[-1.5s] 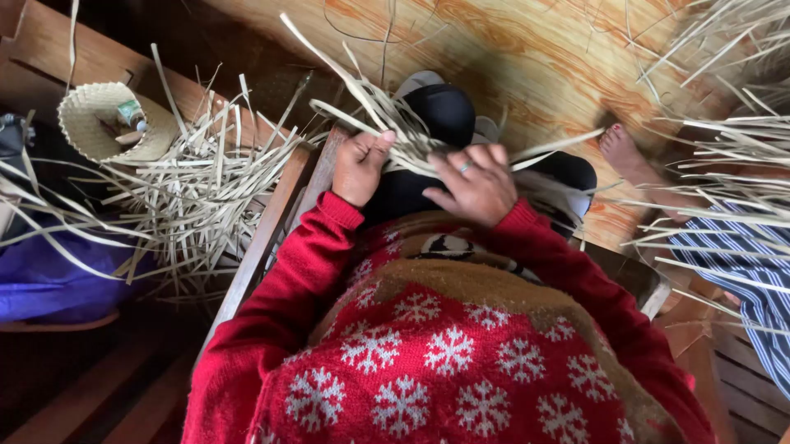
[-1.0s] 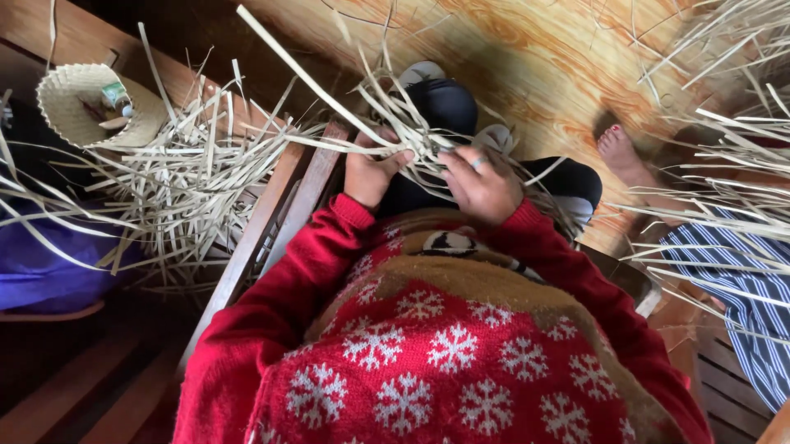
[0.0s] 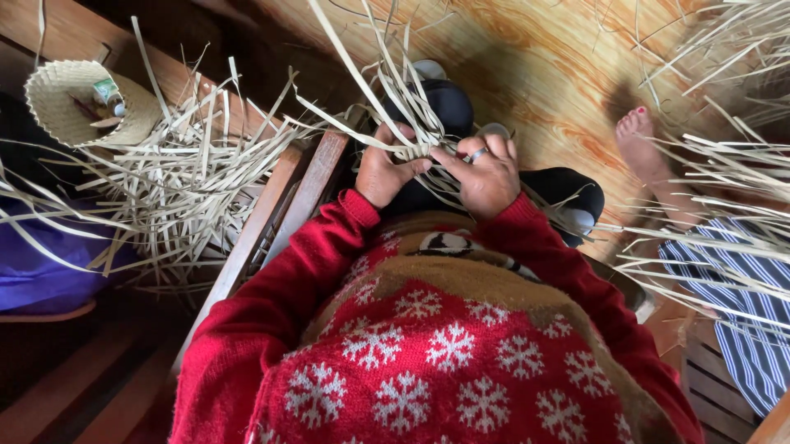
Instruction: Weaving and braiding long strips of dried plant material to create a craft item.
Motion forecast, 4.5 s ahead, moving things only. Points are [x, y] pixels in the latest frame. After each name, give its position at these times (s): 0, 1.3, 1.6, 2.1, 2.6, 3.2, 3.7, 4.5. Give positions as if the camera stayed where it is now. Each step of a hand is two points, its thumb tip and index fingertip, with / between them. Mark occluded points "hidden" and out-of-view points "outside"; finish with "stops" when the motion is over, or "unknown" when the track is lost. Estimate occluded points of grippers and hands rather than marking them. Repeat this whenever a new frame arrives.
partly woven bundle of dried strips: [423, 147] [422, 147] [420, 146] [419, 143] [418, 141] [419, 147] [414, 147] [427, 130]
left hand: [436, 165]/[416, 134] [414, 153]/[420, 122] [416, 147]/[418, 127] [412, 142]/[413, 129] [404, 138]/[407, 130] [418, 148]/[421, 136] [413, 144]/[416, 135] [418, 123]/[421, 113]
right hand: [462, 158]/[430, 152] [449, 150]/[433, 139] [434, 157]/[426, 154] [423, 138]/[419, 134] [423, 142]/[420, 145] [425, 150]/[425, 142] [419, 149]/[423, 142] [427, 163]/[446, 132]

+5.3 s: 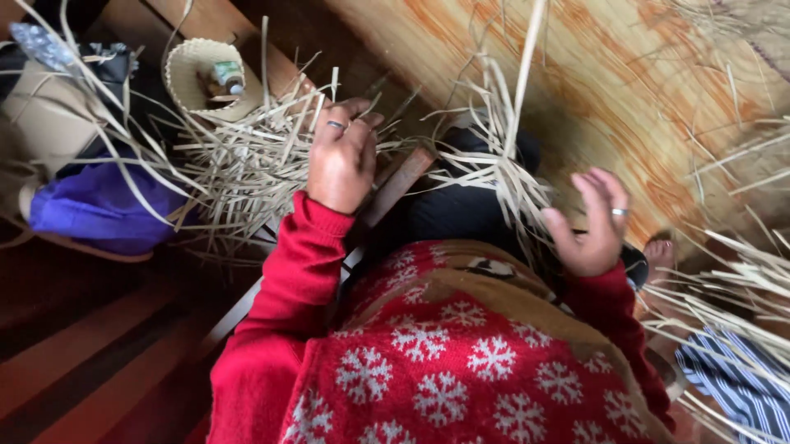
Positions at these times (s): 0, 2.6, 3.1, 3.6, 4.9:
partly woven bundle of dried strips: [506, 166] [491, 140] [484, 146] [497, 150] [517, 167]
left hand: [373, 131]/[378, 121] [540, 196]/[534, 193] [536, 196]/[531, 195] [536, 206]/[544, 199] [505, 168]/[512, 156]

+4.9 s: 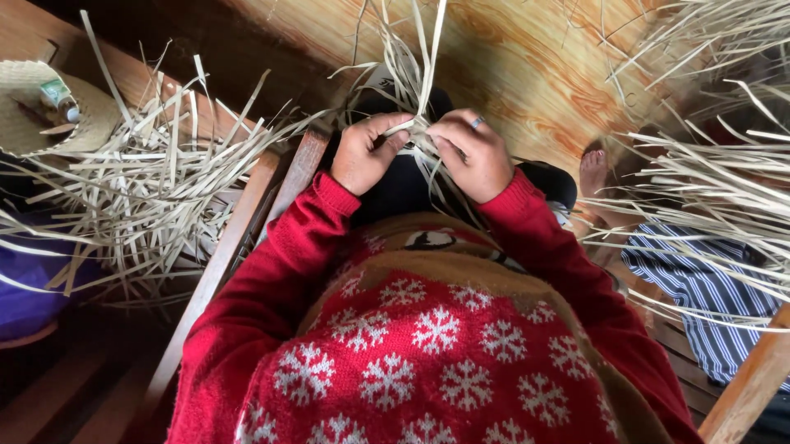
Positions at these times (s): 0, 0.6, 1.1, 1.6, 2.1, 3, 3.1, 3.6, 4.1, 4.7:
partly woven bundle of dried strips: [417, 131] [413, 130] [413, 120] [407, 127] [407, 136] [415, 141] [412, 140] [410, 150] stops
left hand: [410, 131]/[414, 116] [406, 132]/[411, 117] [410, 143]/[410, 137] [395, 115]/[397, 131] [393, 117]/[403, 127] [414, 135]/[413, 131] [411, 133]/[410, 127] [388, 136]/[392, 80] [403, 146]/[409, 134] [394, 153]/[393, 144]
right hand: [440, 134]/[429, 132] [423, 142]/[432, 135] [411, 155]/[407, 157] [437, 109]/[443, 108] [422, 154]/[420, 147] [405, 152]/[423, 133] [415, 147]/[422, 135] stops

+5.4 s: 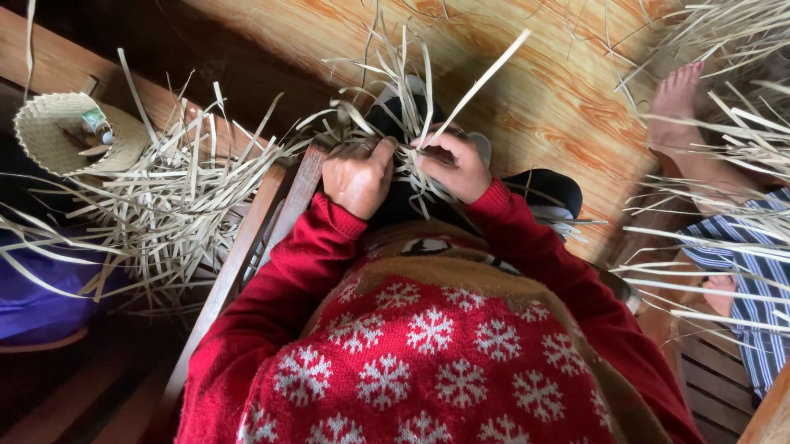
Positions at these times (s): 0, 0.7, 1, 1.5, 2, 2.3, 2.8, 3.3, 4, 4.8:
left hand: [388, 145]/[394, 145] [389, 150]/[391, 142] [396, 150]/[394, 148] [397, 153]/[389, 151] [390, 149]/[388, 144] [391, 154]/[388, 150] [390, 156]/[388, 140] [385, 141]/[386, 144] [390, 156]/[396, 169] [397, 160]/[398, 160]
right hand: [417, 161]/[416, 147] [408, 162]/[410, 141] [412, 153]/[438, 134] [413, 154]/[416, 151] [412, 154]/[415, 148] [414, 152]/[415, 149] [413, 151]/[415, 148] [412, 152]/[415, 149] [410, 154]/[404, 151] [403, 175]/[397, 175]

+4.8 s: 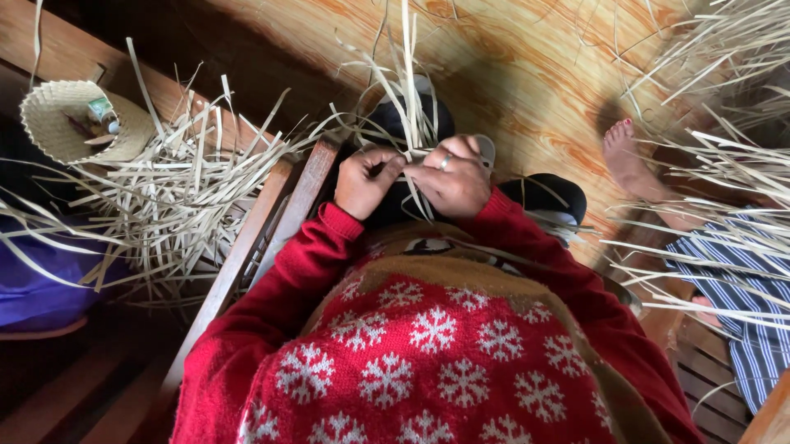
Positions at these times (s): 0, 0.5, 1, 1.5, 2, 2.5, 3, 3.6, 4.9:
partly woven bundle of dried strips: [411, 155] [410, 164] [401, 163] [402, 165] [399, 170] [379, 181] [390, 159] stops
left hand: [404, 160]/[405, 160] [398, 150]/[392, 135] [397, 154]/[396, 149] [406, 163]/[397, 160] [411, 162]/[400, 150] [355, 166]/[335, 123] [166, 204]/[166, 202] [161, 213]/[158, 206] [198, 175]/[239, 171]
right hand: [411, 175]/[405, 175] [409, 207]/[419, 212] [417, 188]/[414, 185] [407, 196]/[409, 194] [403, 218]/[403, 213] [420, 209]/[414, 198] [445, 171]/[445, 165] [444, 177]/[445, 171] [425, 179]/[422, 167]

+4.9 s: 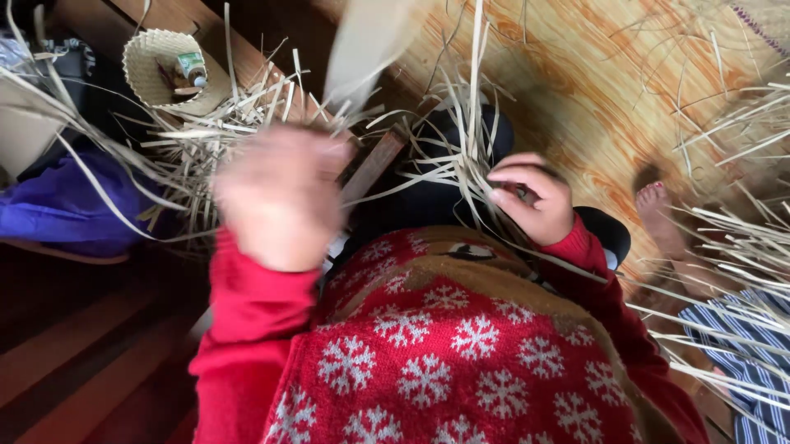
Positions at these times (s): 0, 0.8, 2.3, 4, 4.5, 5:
single long dried strip: [358, 68] [441, 154] [400, 85] [525, 89] [533, 105] [476, 145]
left hand: [305, 140]/[339, 144] [503, 206]/[501, 165] [357, 37]/[351, 18] [489, 176]/[490, 158] [452, 118]/[451, 114] [472, 140]/[459, 138]
right hand: [492, 188]/[491, 177] [516, 167]/[508, 165] [503, 178]/[493, 172] [507, 163]/[498, 162] [644, 115]/[634, 100] [493, 147]/[490, 144]

